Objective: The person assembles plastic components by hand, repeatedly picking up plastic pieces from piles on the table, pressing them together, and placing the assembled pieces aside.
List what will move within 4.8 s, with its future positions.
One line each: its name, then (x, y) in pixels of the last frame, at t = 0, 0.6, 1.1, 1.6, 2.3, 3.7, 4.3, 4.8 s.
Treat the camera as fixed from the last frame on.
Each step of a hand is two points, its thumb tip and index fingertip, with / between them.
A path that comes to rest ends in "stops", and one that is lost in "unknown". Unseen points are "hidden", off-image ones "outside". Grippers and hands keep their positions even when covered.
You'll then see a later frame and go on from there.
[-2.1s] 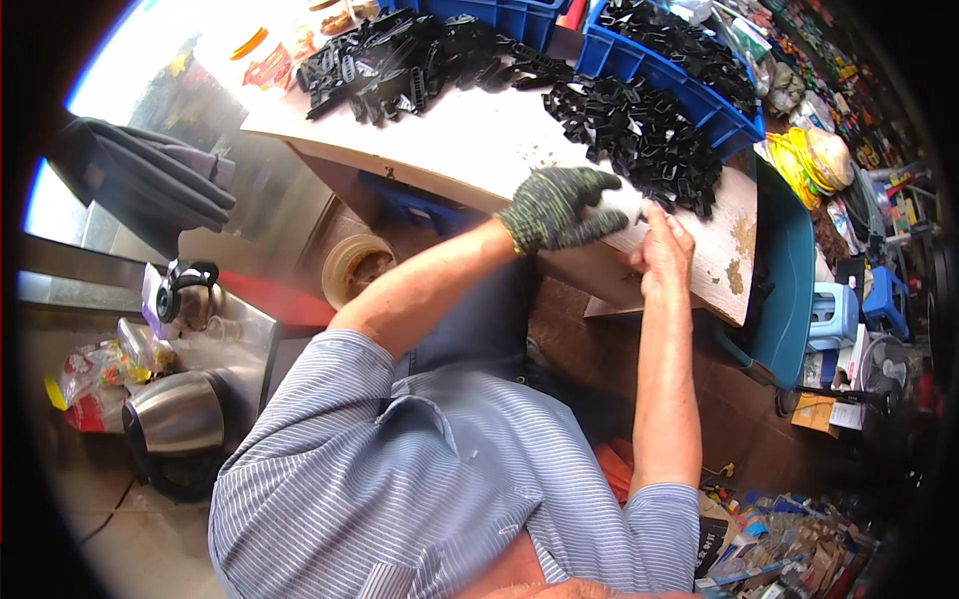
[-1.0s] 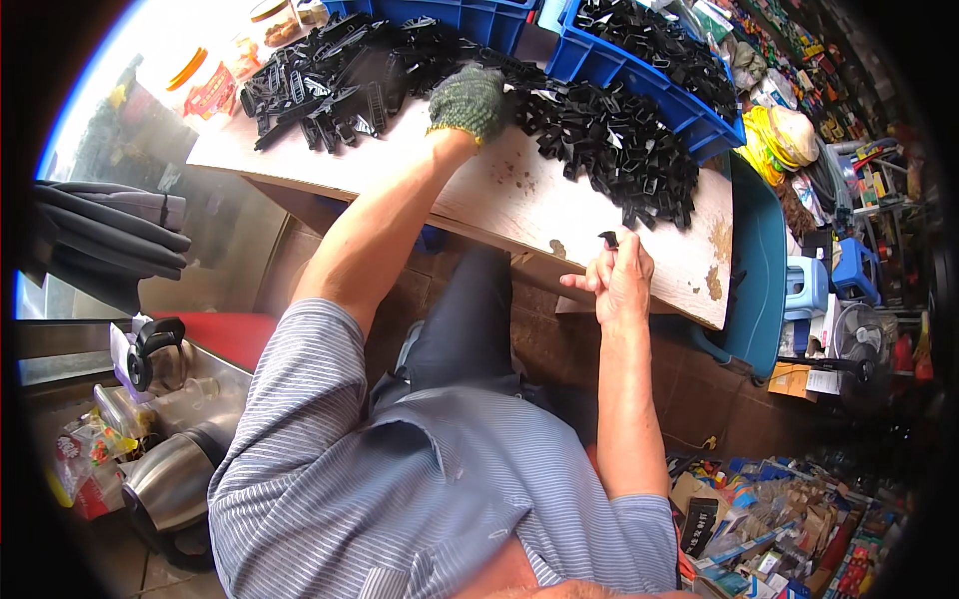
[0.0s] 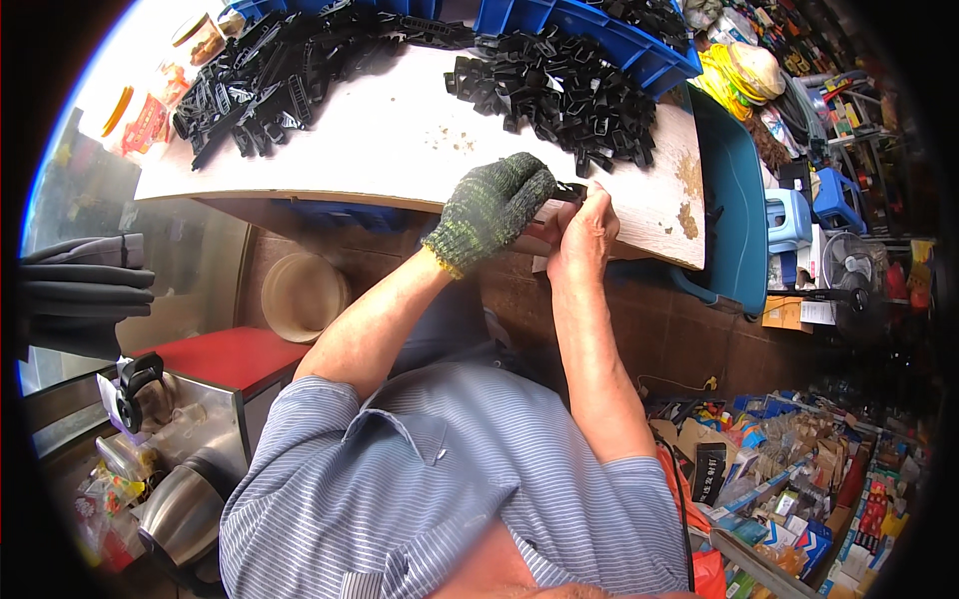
small black plastic clip: (578, 190) (582, 198) (637, 189) (691, 182) hidden hidden hidden hidden
long black plastic piece: (560, 192) (565, 199) (630, 181) (682, 168) hidden hidden hidden hidden
long black plastic piece: hidden hidden hidden hidden hidden hidden (428, 69) (481, 127)
left hand: (540, 194)/(546, 181) (548, 191)/(549, 180) (563, 193)/(564, 175) (560, 174)/(559, 154) (566, 190)/(562, 161) (482, 68)/(473, 53) (430, 73)/(421, 68) (468, 127)/(470, 116)
right hand: (598, 183)/(574, 191) (598, 191)/(580, 189) (590, 194)/(572, 203) (706, 183)/(680, 190) (585, 159)/(590, 175) (574, 162)/(551, 181) (579, 163)/(553, 176) (589, 163)/(565, 182)

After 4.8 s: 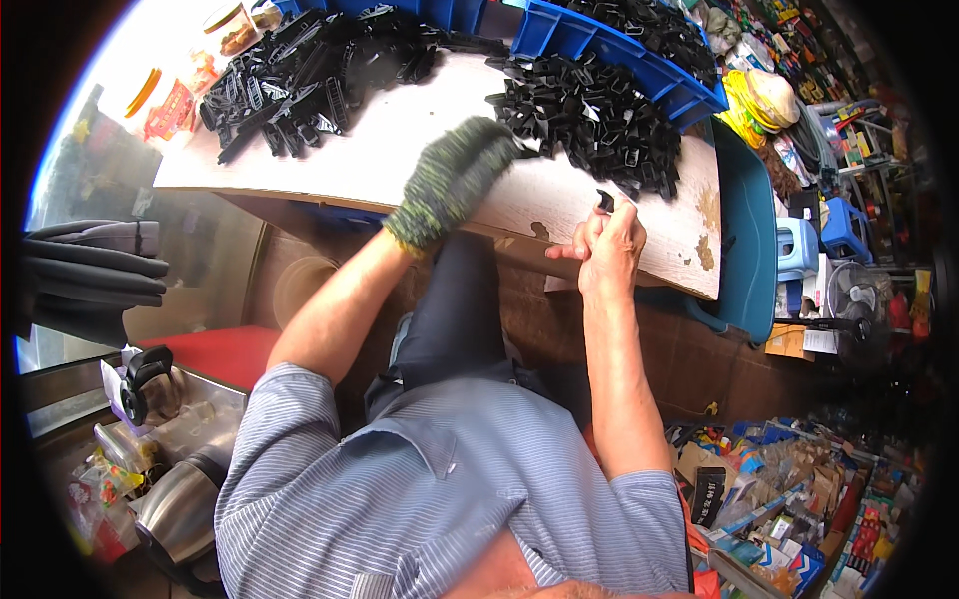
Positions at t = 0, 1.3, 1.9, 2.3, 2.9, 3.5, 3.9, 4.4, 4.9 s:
small black plastic clip: (605, 199) (704, 210) hidden hidden hidden hidden hidden hidden hidden
long black plastic piece: (518, 151) (694, 200) hidden hidden hidden hidden hidden hidden hidden
small black plastic clip: hidden hidden (568, 160) (595, 193) (597, 193) (597, 195) stops
long black plastic piece: hidden hidden hidden hidden hidden (469, 119) (477, 148) (484, 158) (579, 215)
left hand: (507, 151)/(508, 139) (483, 127)/(489, 117) (562, 174)/(567, 139) (561, 175)/(565, 145) (475, 87)/(485, 65) (452, 126)/(468, 111) (474, 153)/(467, 142) (475, 173)/(475, 151) (564, 213)/(564, 201)
right hand: (618, 193)/(594, 210) (719, 204)/(701, 220) (574, 178)/(557, 195) (616, 185)/(594, 217) (613, 191)/(592, 208) (613, 191)/(589, 208) (618, 194)/(591, 214) (609, 189)/(586, 206) (611, 196)/(587, 206)

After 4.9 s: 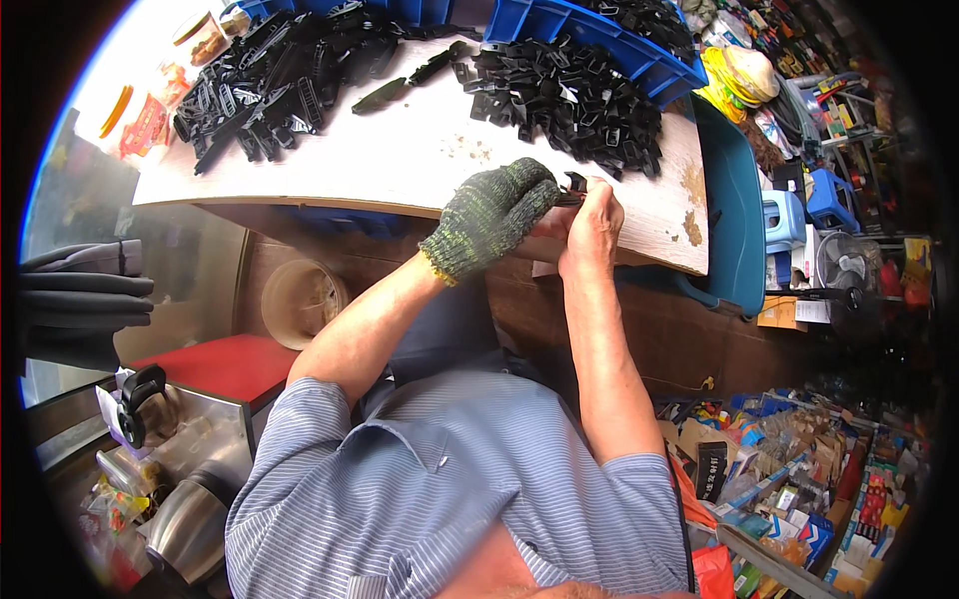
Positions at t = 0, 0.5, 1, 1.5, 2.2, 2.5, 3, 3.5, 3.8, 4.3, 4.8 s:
small black plastic clip: (577, 183) (608, 184) (635, 186) (663, 197) (697, 213) stops
long black plastic piece: (563, 198) (602, 184) (622, 178) (647, 185) (700, 201) stops
long black plastic piece: (381, 96) (381, 96) (381, 96) (381, 96) (381, 96) (381, 96) (381, 96) (413, 98) (435, 100) (527, 178) (562, 186)
left hand: (547, 197)/(547, 185) (569, 200)/(571, 177) (477, 122)/(488, 108) (482, 124)/(487, 114) (551, 156)/(559, 147) (545, 174)/(551, 149) (566, 186)/(567, 187) (403, 96)/(388, 95) (447, 118)/(436, 92) (509, 172)/(510, 171) (541, 205)/(547, 175)
right hand: (595, 177)/(570, 188) (592, 189)/(581, 209) (651, 177)/(629, 198) (698, 185)/(684, 193) (563, 156)/(554, 155) (556, 160)/(554, 166) (566, 160)/(558, 177) (576, 168)/(564, 181) (579, 166)/(568, 182) (592, 161)/(575, 186) (585, 174)/(573, 196)

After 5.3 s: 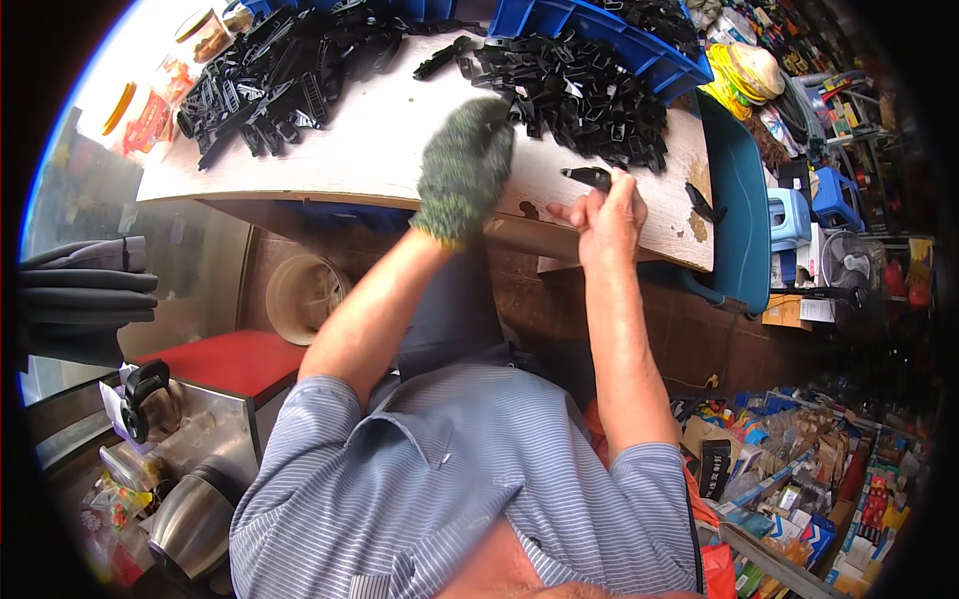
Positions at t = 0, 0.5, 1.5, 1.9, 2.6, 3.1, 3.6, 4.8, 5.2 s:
long black plastic piece: (700, 202) (700, 202) (700, 202) (700, 202) (700, 202) (700, 202) (700, 202) (700, 202) (723, 199)
small black plastic clip: (601, 180) (700, 203) (704, 210) (704, 210) (704, 210) (704, 210) (704, 210) (704, 210) hidden
long black plastic piece: (586, 177) (695, 196) (700, 204) (700, 204) (700, 204) (700, 204) (700, 204) (700, 204) hidden
small black plastic clip: hidden hidden hidden hidden (589, 180) (598, 180) (600, 181) hidden (684, 195)
long black plastic piece: (436, 61) (436, 61) (436, 61) (436, 61) (436, 61) (431, 73) (426, 85) hidden (672, 192)
left hand: (508, 130)/(501, 100) (513, 113)/(517, 104) (503, 99)/(505, 91) (570, 160)/(567, 138) (545, 144)/(531, 119) (450, 82)/(432, 76) (423, 88)/(413, 86) (588, 192)/(588, 165) (526, 169)/(524, 143)
right hand: (617, 169)/(603, 189) (740, 194)/(721, 203) (620, 154)/(622, 164) (623, 165)/(619, 173) (608, 160)/(588, 195) (612, 169)/(595, 190) (620, 165)/(600, 199) (611, 189)/(601, 206) (698, 190)/(682, 199)

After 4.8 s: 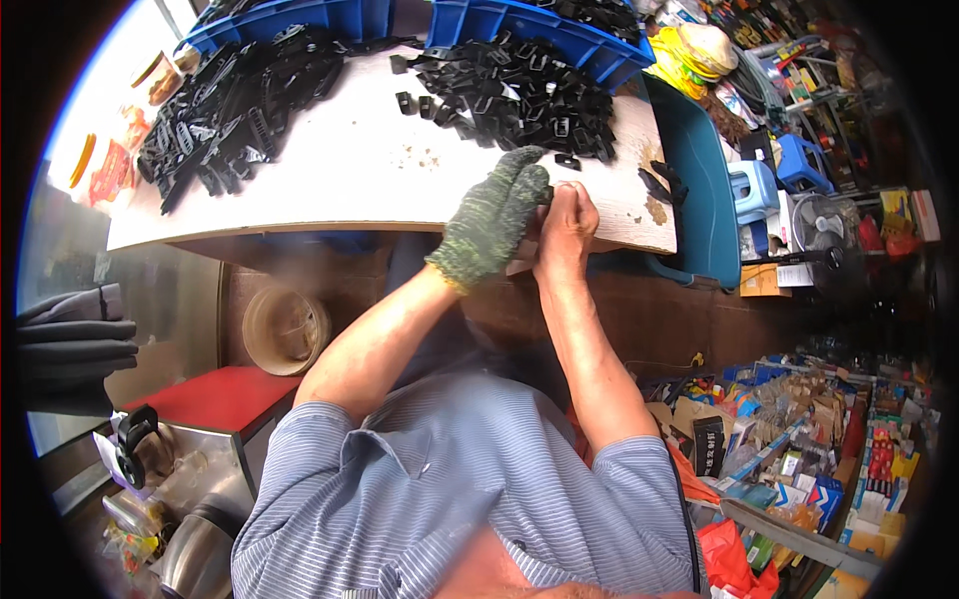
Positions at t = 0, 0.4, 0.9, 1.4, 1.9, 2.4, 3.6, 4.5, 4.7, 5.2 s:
small black plastic clip: (568, 162) (568, 162) (568, 162) (569, 158) (524, 168) (525, 173) (537, 176) (553, 176) (551, 178) (601, 171)
long black plastic piece: hidden hidden hidden hidden hidden hidden hidden (536, 193) (537, 186) (593, 170)
left hand: (538, 190)/(536, 163) (473, 175)/(469, 150) (484, 179)/(477, 150) (487, 185)/(479, 157) (537, 189)/(521, 156) (532, 200)/(519, 188) (397, 49)/(392, 39) (517, 196)/(516, 183) (518, 186)/(519, 178) (545, 197)/(540, 176)
right hand: (563, 184)/(554, 203) (655, 173)/(639, 184) (661, 169)/(660, 174) (565, 167)/(577, 154) (541, 163)/(539, 172) (545, 168)/(537, 173) (562, 168)/(546, 184) (580, 168)/(554, 174) (574, 174)/(553, 182) (572, 179)/(563, 198)

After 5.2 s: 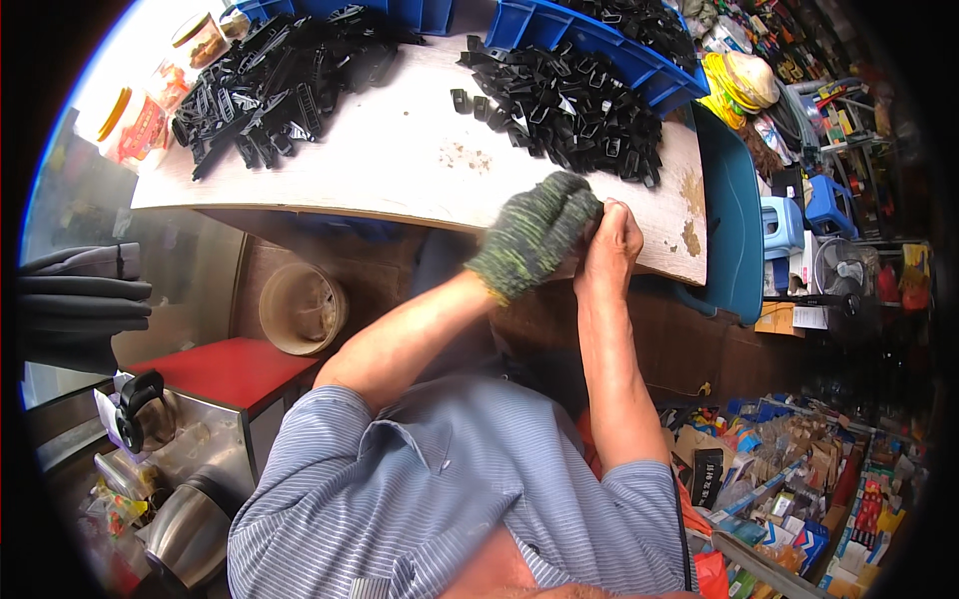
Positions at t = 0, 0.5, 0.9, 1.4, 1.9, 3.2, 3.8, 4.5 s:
small black plastic clip: (643, 196) (679, 195) hidden hidden hidden hidden hidden hidden
long black plastic piece: (635, 193) (668, 187) (703, 206) hidden hidden hidden hidden hidden
long black plastic piece: hidden hidden hidden hidden (406, 103) (427, 130) (446, 146) (461, 158)
left hand: (585, 214)/(582, 192) (458, 101)/(453, 88) (535, 151)/(534, 119) (567, 189)/(556, 142) (410, 101)/(400, 72) (416, 135)/(404, 133) (426, 140)/(412, 140) (448, 170)/(444, 155)
right hand: (612, 199)/(601, 217) (695, 195)/(676, 208) (624, 161)/(598, 170) (597, 173)/(575, 193) (605, 180)/(585, 203) (601, 180)/(579, 196) stops

